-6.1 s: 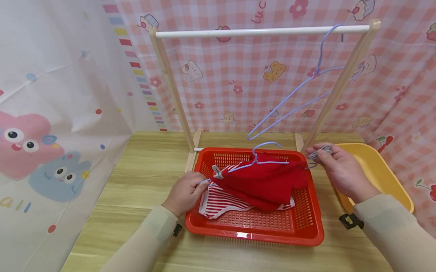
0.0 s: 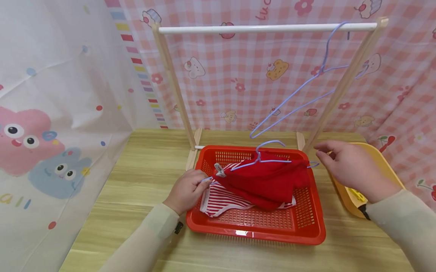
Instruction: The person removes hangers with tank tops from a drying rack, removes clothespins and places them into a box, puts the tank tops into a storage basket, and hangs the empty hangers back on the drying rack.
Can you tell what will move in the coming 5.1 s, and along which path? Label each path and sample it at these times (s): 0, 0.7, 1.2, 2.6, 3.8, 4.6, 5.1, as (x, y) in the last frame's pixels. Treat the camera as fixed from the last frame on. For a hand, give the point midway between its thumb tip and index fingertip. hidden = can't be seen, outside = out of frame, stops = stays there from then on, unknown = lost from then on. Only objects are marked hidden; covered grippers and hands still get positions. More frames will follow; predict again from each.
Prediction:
right hand: (310, 152) (268, 176) (233, 180) (215, 175) (216, 176) (216, 175) (219, 173)

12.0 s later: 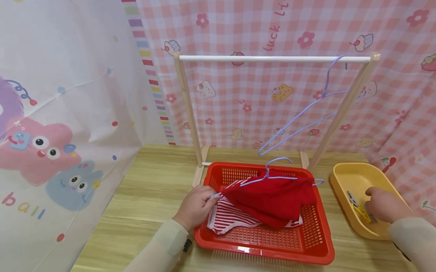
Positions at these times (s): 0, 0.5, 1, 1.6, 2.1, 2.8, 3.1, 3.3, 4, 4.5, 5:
lavender wire hanger: (267, 178) (267, 177) (267, 178) (267, 177) (264, 175) (260, 173) (259, 172) (258, 172) (254, 170) (253, 170) (250, 169)
left hand: (218, 197) (218, 197) (218, 198) (218, 197) (216, 197) (212, 195) (210, 195) (209, 194) (206, 193) stops

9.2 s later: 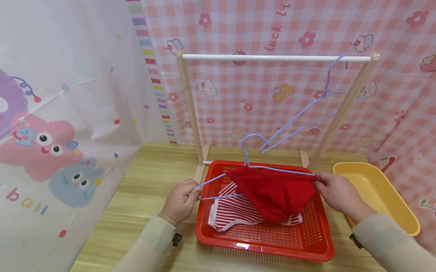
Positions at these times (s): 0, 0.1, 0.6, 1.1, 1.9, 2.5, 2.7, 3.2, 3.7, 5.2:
lavender wire hanger: (247, 167) (247, 167) (247, 163) (246, 163) (252, 171) (255, 172) (255, 170) (256, 166) (261, 169) (268, 176)
left hand: (202, 189) (201, 189) (203, 188) (203, 189) (205, 194) (208, 194) (209, 192) (211, 188) (214, 188) (239, 183)
right hand: (307, 181) (307, 181) (305, 178) (302, 183) (300, 182) (296, 181) (296, 179) (297, 172) (286, 175) (264, 178)

